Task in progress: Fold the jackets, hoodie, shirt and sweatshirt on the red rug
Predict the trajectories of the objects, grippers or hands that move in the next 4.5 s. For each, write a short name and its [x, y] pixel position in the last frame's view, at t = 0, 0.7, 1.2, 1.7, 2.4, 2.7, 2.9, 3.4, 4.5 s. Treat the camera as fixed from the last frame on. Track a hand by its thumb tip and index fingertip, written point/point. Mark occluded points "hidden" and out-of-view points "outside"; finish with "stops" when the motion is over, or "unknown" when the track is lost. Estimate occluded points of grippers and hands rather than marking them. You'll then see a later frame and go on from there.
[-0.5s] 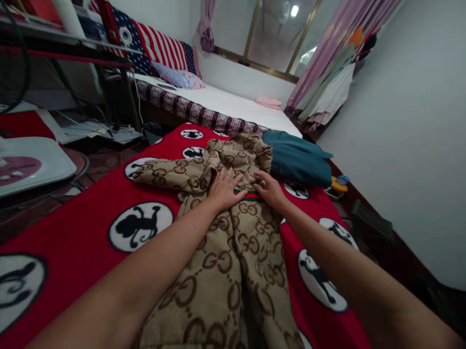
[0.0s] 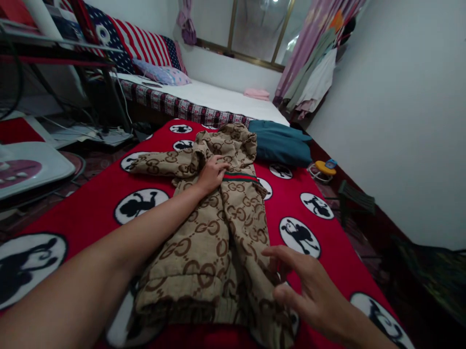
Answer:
beige GG-patterned jacket: [215, 218] [211, 216] [212, 216] [215, 219] [212, 221] [215, 219] [214, 217] [210, 215] [205, 209]
left hand: [225, 170]/[229, 168] [197, 183]/[188, 174] [183, 177]/[179, 179] [208, 215]/[213, 192] [233, 172]/[227, 151] [240, 153]/[248, 132] [231, 160]/[243, 141] [231, 217]/[237, 209] [153, 161]/[160, 166]
right hand: [269, 279]/[263, 255] [245, 211]/[242, 203] [256, 205]/[257, 200] [255, 205]/[253, 203] [237, 224]/[235, 214] [249, 288]/[244, 273] [240, 291]/[231, 290] [233, 275]/[223, 277] [216, 199]/[220, 183]

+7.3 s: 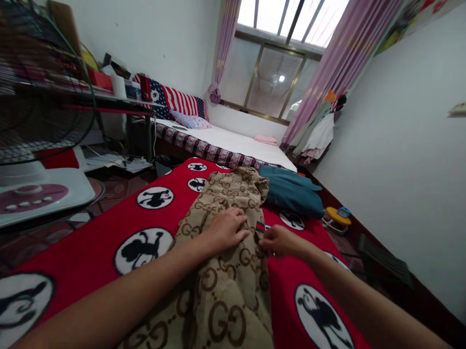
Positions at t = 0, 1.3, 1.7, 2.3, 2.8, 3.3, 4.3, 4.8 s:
beige GG-patterned jacket: [227, 252] [218, 221] [218, 231] [219, 258] [219, 285] [220, 287] [219, 270] [218, 285]
left hand: [246, 231]/[247, 224] [249, 230]/[254, 231] [224, 190]/[224, 181] [231, 201]/[234, 196] [215, 231]/[234, 220] [232, 243]/[241, 238] [164, 238]/[192, 240] [166, 274]/[185, 278]
right hand: [261, 245]/[268, 252] [243, 209]/[243, 203] [243, 208]/[242, 204] [243, 208]/[244, 201] [266, 265]/[249, 242] [264, 284]/[256, 284] [275, 300]/[257, 279] [252, 296]/[241, 286]

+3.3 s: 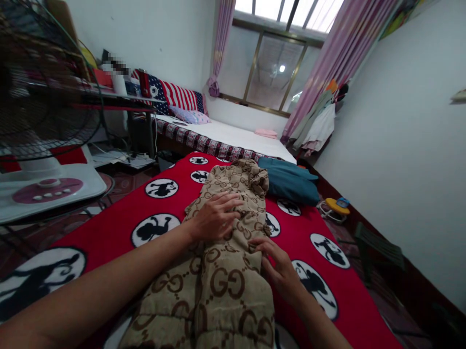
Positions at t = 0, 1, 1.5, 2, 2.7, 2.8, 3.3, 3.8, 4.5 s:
beige GG-patterned jacket: [222, 247] [221, 239] [220, 247] [246, 167] [237, 220] stops
left hand: [232, 224]/[241, 220] [173, 221]/[198, 223] [177, 249]/[193, 252] [223, 163]/[219, 168] [199, 221]/[199, 197] [223, 239]/[231, 210] [233, 202]/[233, 191] [235, 203]/[235, 187] [242, 208]/[249, 210]
right hand: [260, 256]/[254, 256] [271, 272]/[255, 253] [251, 266]/[241, 259] [272, 177]/[267, 181] [276, 245]/[282, 225] [270, 231]/[274, 209] [244, 211]/[250, 201] [256, 212]/[252, 207] [257, 218]/[250, 212]

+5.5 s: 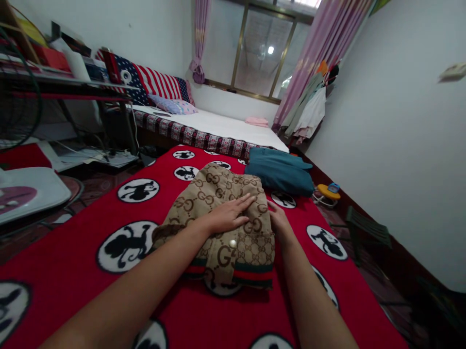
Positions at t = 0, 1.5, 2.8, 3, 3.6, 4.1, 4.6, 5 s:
beige GG-patterned jacket: [220, 225] [216, 227] [217, 225] [218, 224] [278, 189] [255, 233] [236, 238] [238, 240]
left hand: [248, 220]/[257, 197] [212, 202]/[216, 188] [176, 212]/[176, 221] [197, 220]/[195, 213] [241, 184]/[271, 183] [243, 281]/[244, 275] [211, 212]/[206, 195] [214, 214]/[217, 212]

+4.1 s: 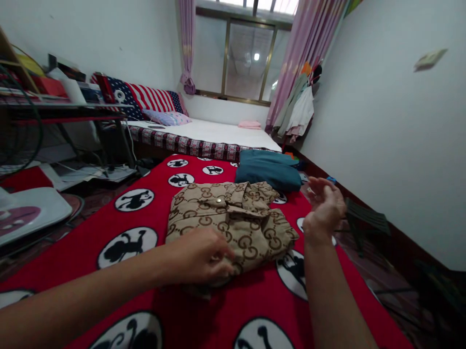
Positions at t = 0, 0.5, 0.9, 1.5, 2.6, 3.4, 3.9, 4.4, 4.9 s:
beige GG-patterned jacket: [229, 223] [225, 234] [225, 235] [222, 237] [223, 232] [229, 234] [226, 236] [223, 235] [220, 239]
left hand: [229, 271]/[232, 266] [203, 214]/[199, 199] [204, 216]/[208, 213] [199, 226]/[207, 223] [192, 212]/[196, 216] [235, 195]/[232, 198] [221, 202]/[220, 194] [199, 189]/[199, 185] [183, 191]/[181, 192]
right hand: [326, 188]/[319, 182] [250, 210]/[260, 200] [251, 209]/[259, 200] [221, 215]/[215, 205] [213, 227]/[212, 231] [212, 233]/[209, 237] [235, 208]/[232, 203] [256, 210]/[273, 198] [261, 200]/[260, 192]

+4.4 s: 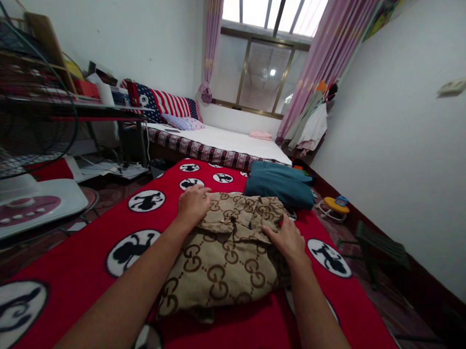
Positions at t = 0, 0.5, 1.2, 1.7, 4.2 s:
beige GG-patterned jacket: [229, 247] [226, 251] [241, 246] [237, 249] hidden
left hand: [210, 197]/[210, 193] [194, 197]/[191, 197] [228, 223]/[223, 207] [232, 244]/[232, 220] [196, 206]/[194, 205]
right hand: [265, 225]/[284, 214] [272, 215]/[271, 207] [245, 225]/[246, 214] [264, 219]/[276, 207] unknown

